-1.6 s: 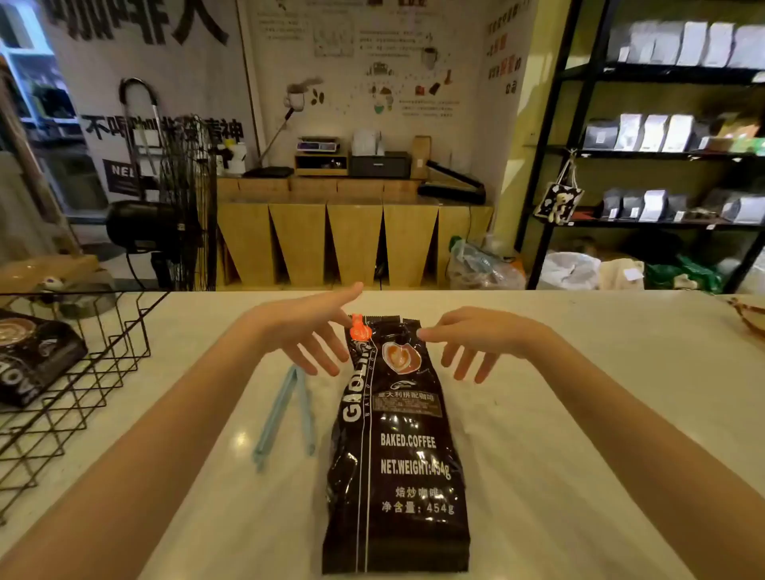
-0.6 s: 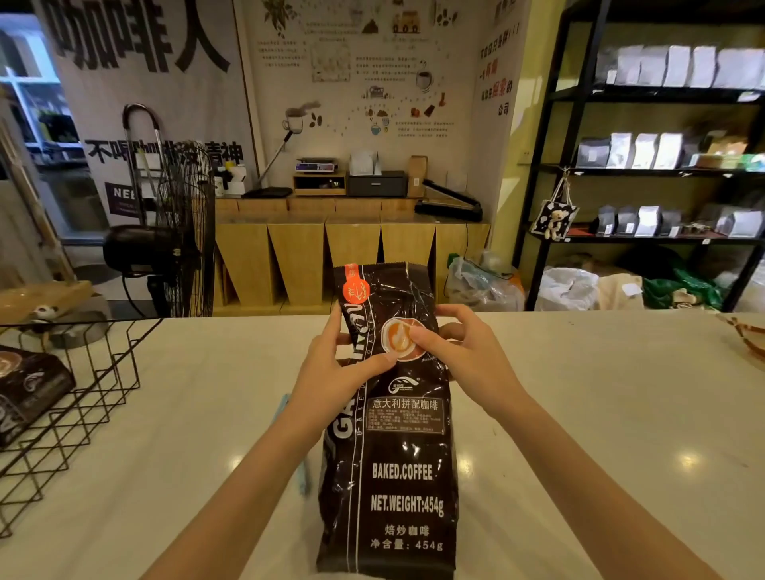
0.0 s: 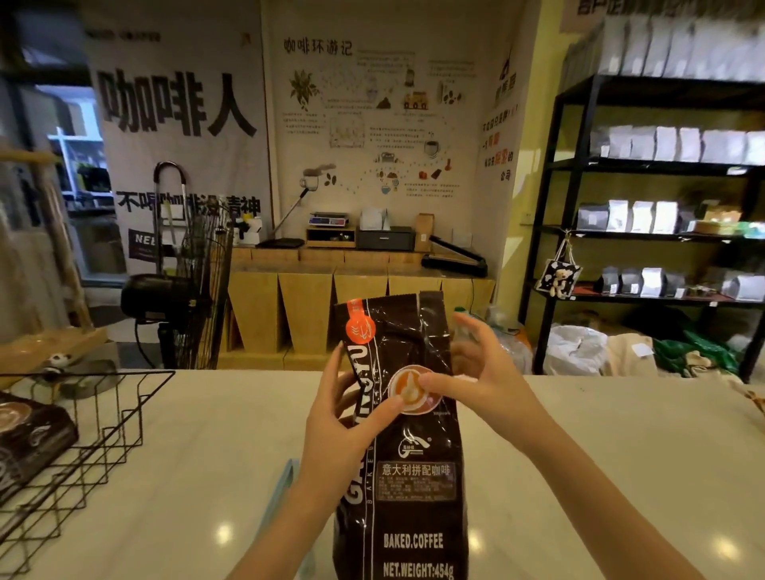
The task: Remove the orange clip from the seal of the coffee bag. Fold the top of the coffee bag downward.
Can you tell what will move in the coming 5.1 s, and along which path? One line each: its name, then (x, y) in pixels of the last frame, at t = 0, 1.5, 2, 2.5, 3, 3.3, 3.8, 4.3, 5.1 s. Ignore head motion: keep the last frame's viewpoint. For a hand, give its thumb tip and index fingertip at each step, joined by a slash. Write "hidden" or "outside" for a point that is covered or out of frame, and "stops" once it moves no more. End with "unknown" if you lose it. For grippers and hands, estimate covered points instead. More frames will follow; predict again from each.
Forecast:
dark brown coffee bag: (399, 466) (418, 468) (409, 469) (403, 474) (406, 482) (410, 483) stops
left hand: (407, 404)/(355, 336) (399, 380)/(407, 383) (384, 382)/(390, 384) (502, 315)/(466, 280) (457, 265)/(438, 299) (475, 275)/(453, 283) (395, 443)/(365, 391) (389, 443)/(394, 426) (375, 406)/(380, 400)
right hand: (419, 377)/(445, 309) (354, 280)/(384, 300) (429, 405)/(423, 390) (413, 437)/(411, 404) (419, 443)/(408, 413) (425, 435)/(419, 413) (442, 431)/(455, 407) (453, 456)/(452, 432) (447, 437)/(433, 433)

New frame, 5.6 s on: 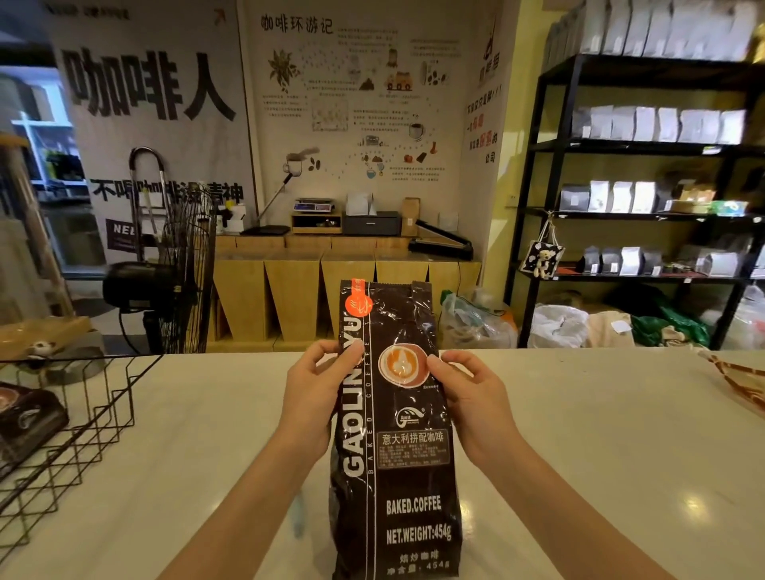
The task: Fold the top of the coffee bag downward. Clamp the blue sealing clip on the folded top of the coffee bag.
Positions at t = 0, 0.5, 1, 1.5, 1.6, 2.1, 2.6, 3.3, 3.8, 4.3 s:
dark brown coffee bag: (394, 438) (399, 444) (398, 444) (396, 445) (397, 447) (399, 457) stops
light blue sealing clip: (294, 508) (294, 508) (294, 508) (294, 508) (294, 508) (294, 508) (294, 508) (294, 508) (269, 486) (249, 414)
left hand: (364, 347)/(359, 350) (368, 346)/(351, 327) (384, 325)/(387, 332) (379, 323)/(380, 280) (382, 327)/(376, 284) (388, 355)/(391, 329) (387, 352)/(389, 343) (383, 342)/(388, 341) (276, 441)/(294, 414) (219, 401)/(223, 392)
right hand: (424, 363)/(436, 362) (426, 351)/(416, 339) (414, 347)/(411, 340) (415, 341)/(407, 299) (418, 342)/(408, 298) (423, 338)/(412, 321) (430, 343)/(411, 339) (415, 344)/(410, 342) stops

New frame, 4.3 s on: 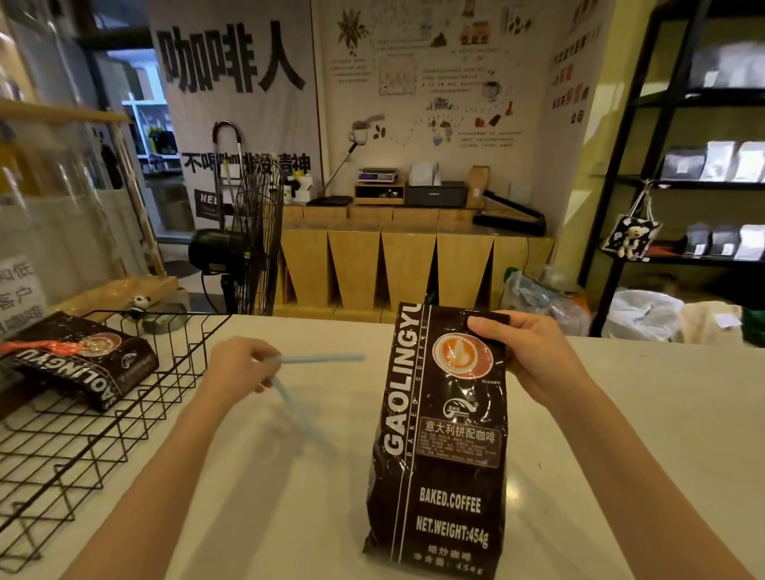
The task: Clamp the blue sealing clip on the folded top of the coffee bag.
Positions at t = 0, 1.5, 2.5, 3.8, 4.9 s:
dark brown coffee bag: (442, 438) (437, 443) (441, 455) (431, 454) (423, 471)
light blue sealing clip: (299, 378) (447, 348) (480, 359) (462, 369) (515, 399)
left hand: (276, 362)/(280, 354) (388, 325)/(393, 312) (427, 337)/(429, 325) (413, 332)/(405, 321) (498, 318)/(501, 313)
right hand: (467, 322)/(465, 325) (459, 319)/(456, 320) (477, 328)/(465, 325) (487, 340)/(475, 329) (471, 343)/(463, 333)

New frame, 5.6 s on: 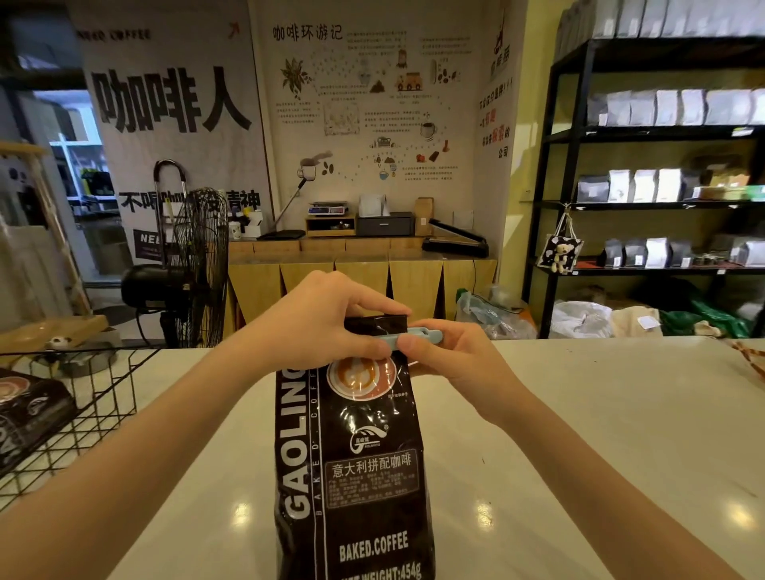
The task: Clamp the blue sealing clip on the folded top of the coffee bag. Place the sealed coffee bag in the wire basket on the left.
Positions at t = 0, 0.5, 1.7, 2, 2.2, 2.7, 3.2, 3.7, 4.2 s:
dark brown coffee bag: (354, 471) (353, 474) (349, 462) (312, 450) (232, 410) outside outside outside outside
light blue sealing clip: (382, 343) (379, 344) (352, 344) (304, 336) (212, 299) outside outside outside outside
left hand: (397, 347)/(421, 301) (399, 345)/(423, 299) (342, 464)/(332, 407) (312, 444)/(290, 404) (205, 394)/(194, 369) outside outside outside outside
right hand: (396, 339)/(385, 338) (408, 340)/(394, 334) (409, 367)/(392, 368) (353, 448)/(351, 411) (276, 400)/(279, 376) outside outside outside outside

